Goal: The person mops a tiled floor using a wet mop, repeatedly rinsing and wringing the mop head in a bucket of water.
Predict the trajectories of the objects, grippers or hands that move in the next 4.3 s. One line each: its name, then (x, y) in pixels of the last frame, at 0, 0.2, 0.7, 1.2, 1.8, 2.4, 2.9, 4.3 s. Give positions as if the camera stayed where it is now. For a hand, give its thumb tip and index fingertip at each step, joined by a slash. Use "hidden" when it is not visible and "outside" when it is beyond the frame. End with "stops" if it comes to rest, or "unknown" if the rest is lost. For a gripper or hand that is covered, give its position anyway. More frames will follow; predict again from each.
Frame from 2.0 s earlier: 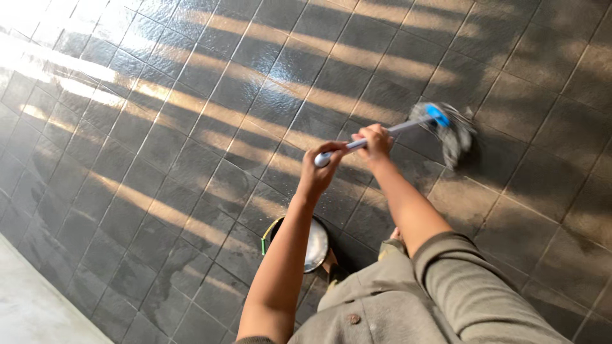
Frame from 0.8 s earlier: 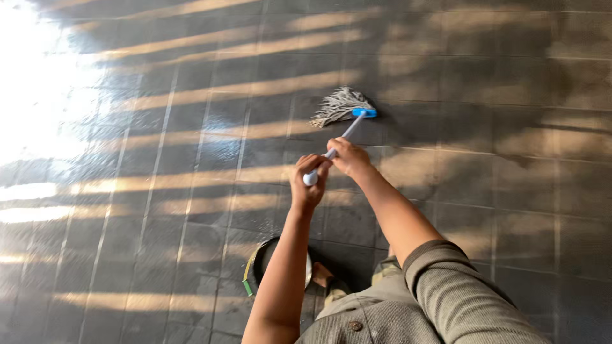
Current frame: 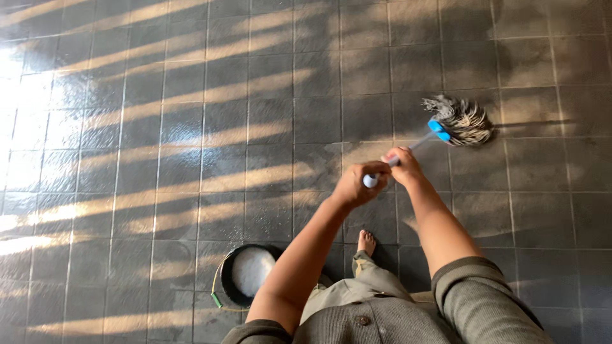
string mop with blue head and pale handle: (421, 141) (353, 142) (218, 177) (332, 169) (443, 174) (211, 199) (173, 303) (167, 313)
left hand: (385, 179)/(388, 172) (315, 176)/(318, 170) (210, 220)/(212, 220) (300, 195)/(306, 194) (395, 201)/(403, 199) (240, 249)/(214, 222) (217, 264)/(219, 261) (188, 316)/(189, 312)
right hand: (382, 159)/(390, 157) (320, 162)/(325, 157) (224, 186)/(225, 188) (311, 183)/(318, 182) (397, 183)/(402, 180) (217, 214)/(234, 218) outside/(54, 331) (214, 323)/(205, 297)

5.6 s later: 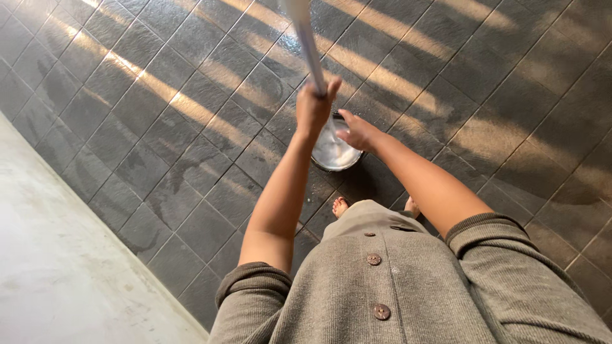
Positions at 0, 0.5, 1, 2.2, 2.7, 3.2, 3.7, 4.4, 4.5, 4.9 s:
string mop with blue head and pale handle: (318, 84) (333, 95) (310, 91) (314, 64) (314, 64) (287, 68) (248, 119) (303, 167) (304, 168) (308, 162)
left hand: (340, 81)/(329, 98) (308, 84)/(305, 56) (325, 87)/(319, 93) (333, 42)/(319, 53) (328, 48)/(312, 46) (296, 101)/(334, 113) (319, 104)/(322, 102) (306, 118)/(314, 119) (306, 118)/(315, 119) (313, 113)/(323, 113)
right hand: (337, 134)/(342, 109) (319, 71)/(324, 75) (333, 70)/(325, 60) (319, 97)/(320, 83) (316, 95)/(318, 83) (298, 93)/(307, 86) (291, 122)/(297, 115) (324, 135)/(313, 138) (324, 116)/(314, 123) (355, 79)/(344, 87)

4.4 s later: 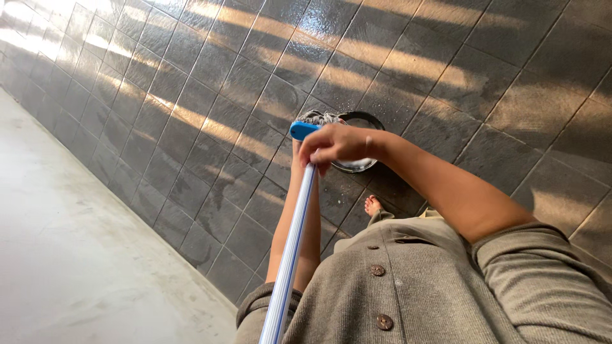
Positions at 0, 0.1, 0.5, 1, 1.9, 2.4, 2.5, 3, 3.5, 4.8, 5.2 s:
string mop with blue head and pale handle: (308, 186) (310, 187) (319, 175) (333, 189) (319, 189) (323, 192) (322, 191) (324, 187) (353, 167) outside outside
left hand: (309, 133)/(319, 131) (309, 133)/(320, 131) (314, 127)/(326, 124) (331, 127)/(344, 129) (338, 145)/(322, 116) (340, 148)/(325, 136) (340, 148)/(324, 134) (330, 131)/(318, 121) (346, 105)/(363, 106) outside outside
right hand: (312, 159)/(303, 164) (311, 140)/(304, 147) (351, 84)/(344, 94) (337, 84)/(326, 98) (312, 113)/(309, 95) (310, 102)/(323, 105) (310, 100)/(322, 101) (316, 91)/(315, 98) (384, 138)/(354, 116) outside outside

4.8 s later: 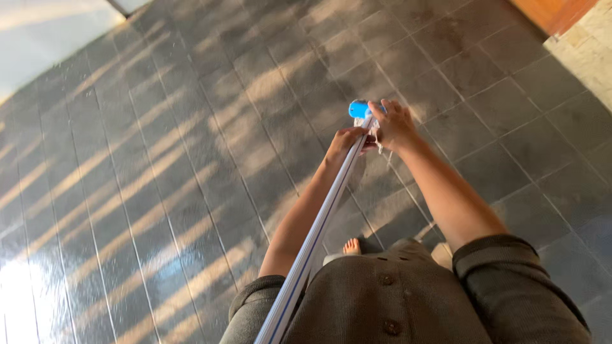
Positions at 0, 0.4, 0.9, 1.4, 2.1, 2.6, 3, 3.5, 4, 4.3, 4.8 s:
string mop with blue head and pale handle: (344, 172) (364, 100) (350, 23) outside outside outside outside outside outside outside outside
left hand: (358, 133)/(370, 135) (376, 55)/(383, 61) outside outside outside outside outside outside outside outside outside
right hand: (374, 133)/(372, 105) (384, 71)/(381, 39) outside outside outside outside outside outside outside outside outside

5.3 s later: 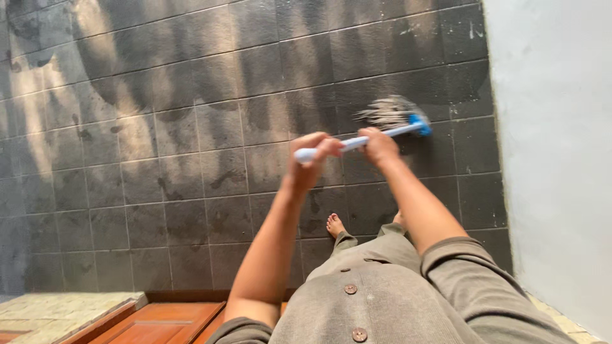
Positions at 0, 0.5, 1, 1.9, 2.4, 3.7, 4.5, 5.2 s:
string mop with blue head and pale handle: (384, 135) (400, 131) (293, 132) (436, 116) (490, 153) (448, 167) (487, 179) (516, 173)
left hand: (331, 141)/(339, 148) (336, 154)/(345, 154) (246, 166)/(257, 168) (392, 181)/(393, 178) (464, 131)/(460, 137) (481, 168)/(478, 172) (560, 162)/(547, 173) (574, 208)/(571, 206)
right hand: (363, 147)/(363, 144) (361, 141)/(369, 144) (277, 145)/(280, 145) (400, 144)/(407, 135) (443, 146)/(455, 143) (424, 156)/(422, 151) (445, 160)/(443, 161) (482, 148)/(483, 149)

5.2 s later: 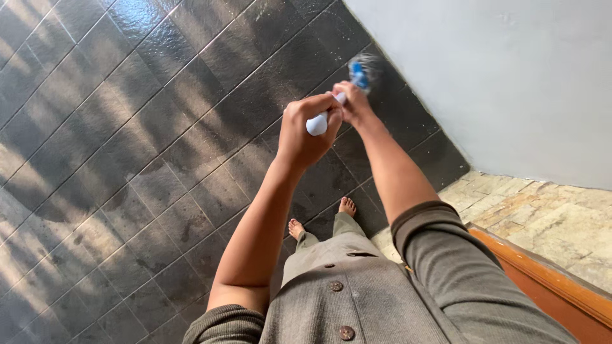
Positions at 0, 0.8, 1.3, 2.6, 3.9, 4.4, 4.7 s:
string mop with blue head and pale handle: (341, 97) (265, 143) (114, 222) (347, 188) (372, 180) (238, 197) (217, 226)
left hand: (337, 112)/(337, 111) (199, 174)/(207, 172) (25, 280)/(41, 274) (282, 187)/(290, 187) (313, 208)/(320, 207) (176, 245)/(181, 240) (127, 262)/(139, 262)
right hand: (335, 86)/(337, 87) (267, 141)/(275, 141) (141, 216)/(143, 215) (333, 171)/(343, 177) (353, 175)/(364, 168) (244, 177)/(254, 178) (223, 201)/(231, 198)

